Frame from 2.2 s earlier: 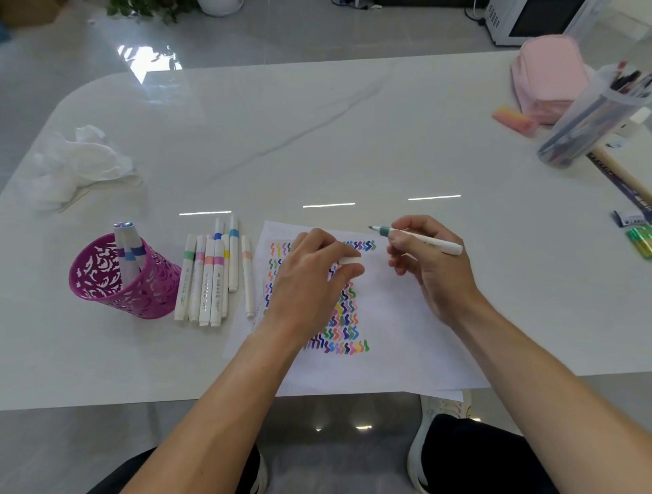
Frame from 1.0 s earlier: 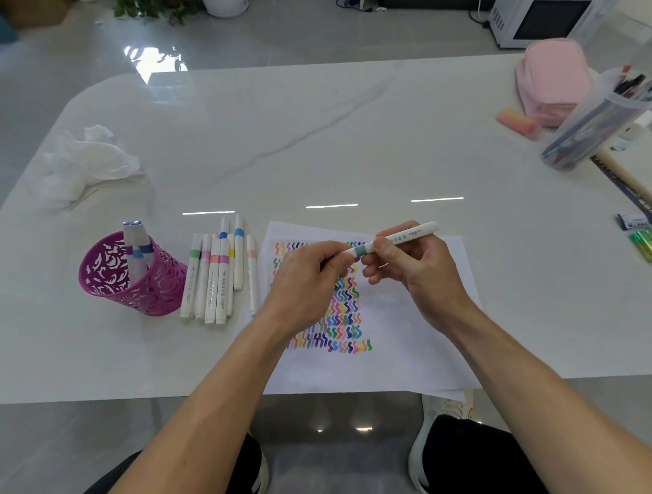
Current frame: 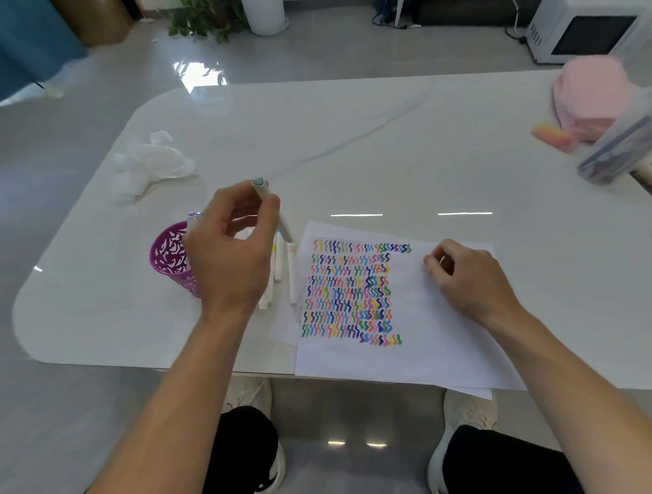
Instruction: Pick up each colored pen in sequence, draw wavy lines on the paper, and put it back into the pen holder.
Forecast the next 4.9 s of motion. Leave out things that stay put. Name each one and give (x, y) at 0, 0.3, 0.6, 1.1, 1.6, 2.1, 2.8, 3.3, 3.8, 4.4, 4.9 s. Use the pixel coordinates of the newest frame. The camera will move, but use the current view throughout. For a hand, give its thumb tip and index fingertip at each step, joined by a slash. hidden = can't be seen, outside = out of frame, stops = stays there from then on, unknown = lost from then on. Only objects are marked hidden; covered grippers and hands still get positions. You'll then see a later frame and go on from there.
white marker with dark green band: (274, 210) (197, 181) (181, 203) (206, 235) (205, 242) stops
white marker with peach band: (292, 273) (292, 273) (292, 273) (292, 273) (292, 273) (292, 242) (340, 230) (417, 276) (437, 277) (429, 275) (456, 267)
left hand: (267, 194)/(264, 182) (193, 176)/(187, 157) (176, 198)/(183, 195) (209, 232)/(197, 216) (288, 243)/(284, 230) (300, 251)/(287, 246) (339, 239)/(341, 231) (398, 271)/(399, 262) (393, 249)/(405, 264) (410, 262)/(408, 280) (387, 260)/(388, 274)
right hand: (429, 257)/(434, 268) (427, 256)/(434, 266) (426, 255)/(432, 265) (426, 255)/(431, 265) (426, 254)/(432, 265) (426, 254)/(433, 265) (425, 247)/(429, 260) (400, 246)/(392, 249) (399, 267)/(424, 253) (404, 274)/(410, 275) (426, 255)/(423, 261)

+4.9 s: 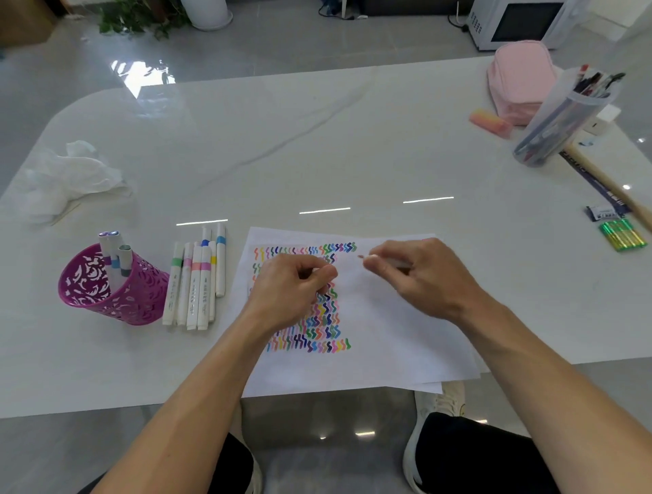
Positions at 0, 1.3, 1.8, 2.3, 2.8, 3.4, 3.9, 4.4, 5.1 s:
white marker with peach band: (399, 264) (388, 252) (387, 254) (390, 254) (398, 252) (404, 244) (395, 252) (381, 244) (320, 238)
left hand: (332, 263)/(334, 277) (347, 283)/(347, 277) (348, 283)/(347, 277) (348, 279)/(345, 276) (348, 278)/(344, 274) (338, 258)/(341, 244) (339, 259)/(342, 255) (338, 257)/(349, 255) (302, 226)/(302, 227)
right hand: (368, 255)/(368, 260) (368, 243)/(387, 249) (365, 246)/(384, 251) (367, 248)/(389, 255) (372, 245)/(394, 250) (383, 236)/(385, 241) (370, 246)/(376, 250) (361, 241)/(366, 251) (380, 237)/(380, 253)

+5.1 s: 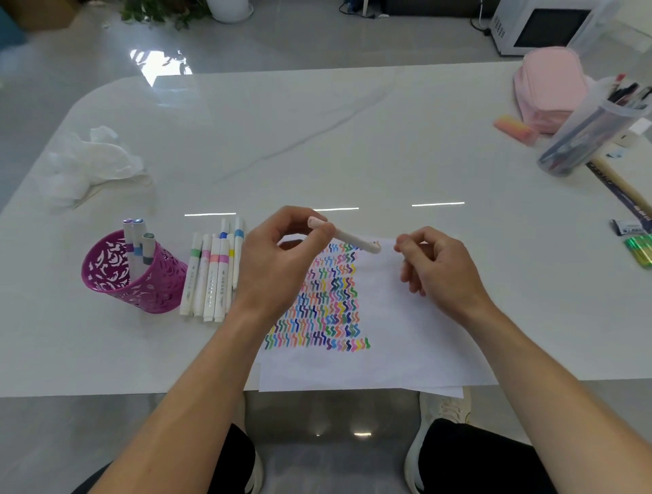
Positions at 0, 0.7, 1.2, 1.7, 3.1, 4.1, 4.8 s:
white marker with peach band: (344, 236) (143, 184) (149, 238) hidden (148, 253) stops
white marker with light blue band: (237, 252) (237, 252) (237, 252) (237, 252) (237, 252) (261, 249) (269, 250)
left hand: (327, 223)/(327, 225) (133, 184)/(135, 171) (143, 233)/(146, 221) (179, 233)/(165, 202) (257, 266)/(231, 259) (251, 268)/(244, 251) (270, 257)/(257, 271)
right hand: (401, 239)/(399, 255) (377, 264)/(383, 278) (376, 263)/(382, 276) (376, 262)/(381, 276) (376, 261)/(383, 276) (380, 260)/(387, 274) (386, 258)/(393, 272)

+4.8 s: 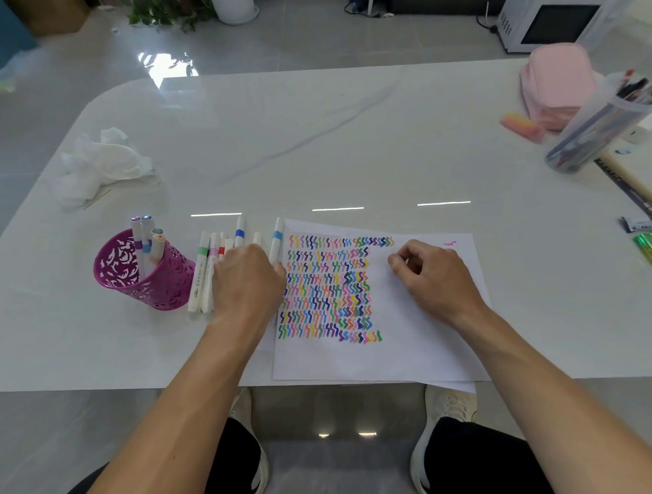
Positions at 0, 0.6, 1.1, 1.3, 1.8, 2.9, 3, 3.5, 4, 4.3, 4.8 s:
white marker with light blue band: (275, 247) (368, 248) (384, 261) (399, 271) (402, 280) (414, 257) (407, 256) (397, 257) (399, 259) (402, 260) (423, 234)
left hand: (276, 255)/(264, 268) (358, 270)/(356, 278) (359, 244)/(361, 245) (364, 260)/(367, 268) (363, 267)/(361, 292) (364, 288)/(362, 289) (362, 286)/(361, 288) (362, 284)/(361, 284) (364, 284)/(361, 284) (363, 283)/(359, 285) (344, 250)/(347, 243)
right hand: (391, 256)/(398, 269) (374, 240)/(366, 241) (369, 268)/(367, 270) (370, 275)/(377, 279) (366, 280)/(366, 284) (398, 242)/(382, 259) (393, 247)/(386, 248) (382, 252)/(392, 257) (382, 255)/(390, 260) (383, 258)/(394, 262) (400, 235)/(404, 232)

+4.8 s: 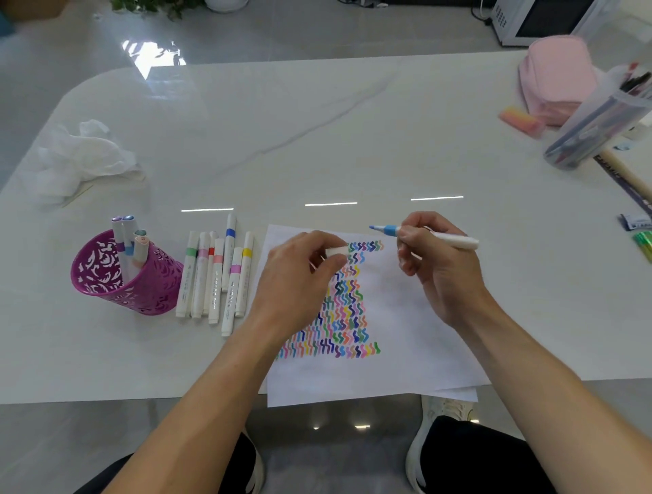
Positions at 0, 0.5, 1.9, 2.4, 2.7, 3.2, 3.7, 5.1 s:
white marker with light blue band: (426, 236) (409, 229) (301, 231) (102, 184) (83, 216) (129, 248) (129, 256) (129, 256)
white marker with yellow band: (244, 274) (244, 274) (244, 274) (244, 274) (244, 274) (244, 274) hidden (352, 274)
left hand: (341, 251)/(343, 243) (340, 246)/(354, 243) (291, 204)/(288, 204) (88, 188)/(81, 142) (74, 213)/(85, 187) (129, 239)/(116, 230) (241, 254)/(246, 240) (353, 265)/(350, 255)
right hand: (399, 235)/(403, 232) (404, 226)/(388, 227) (407, 232)/(395, 243) (393, 239)/(385, 251) (391, 238)/(383, 249) (390, 237)/(383, 250) (392, 236)/(384, 249) (353, 263)/(353, 255)

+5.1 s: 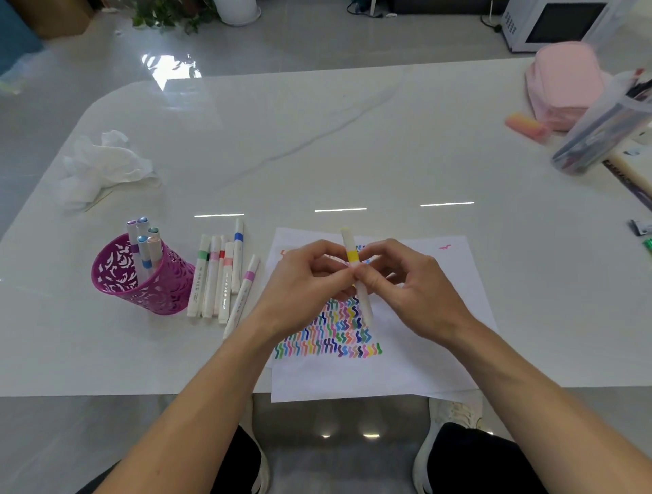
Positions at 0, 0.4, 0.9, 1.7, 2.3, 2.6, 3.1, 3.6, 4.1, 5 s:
white marker with yellow band: (358, 277) (362, 282) (379, 278) (380, 286) (403, 262) (404, 245) (406, 267) (403, 269) (406, 271) (420, 255)
left hand: (358, 267)/(355, 258) (356, 275)/(365, 268) (357, 262)/(350, 291) (352, 267)/(348, 296) (362, 281)/(359, 280) (364, 292)/(360, 282) (361, 291)/(360, 285) (362, 291)/(359, 285) (364, 292)/(359, 281) (347, 259)/(353, 250)
right hand: (357, 265)/(357, 259) (367, 265)/(366, 261) (359, 280)/(359, 275) (354, 281)/(345, 281) (413, 250)/(390, 240) (387, 247)/(389, 255) (386, 262)/(396, 262) (380, 261)/(394, 265) (381, 265)/(397, 269) (399, 246)/(405, 244)

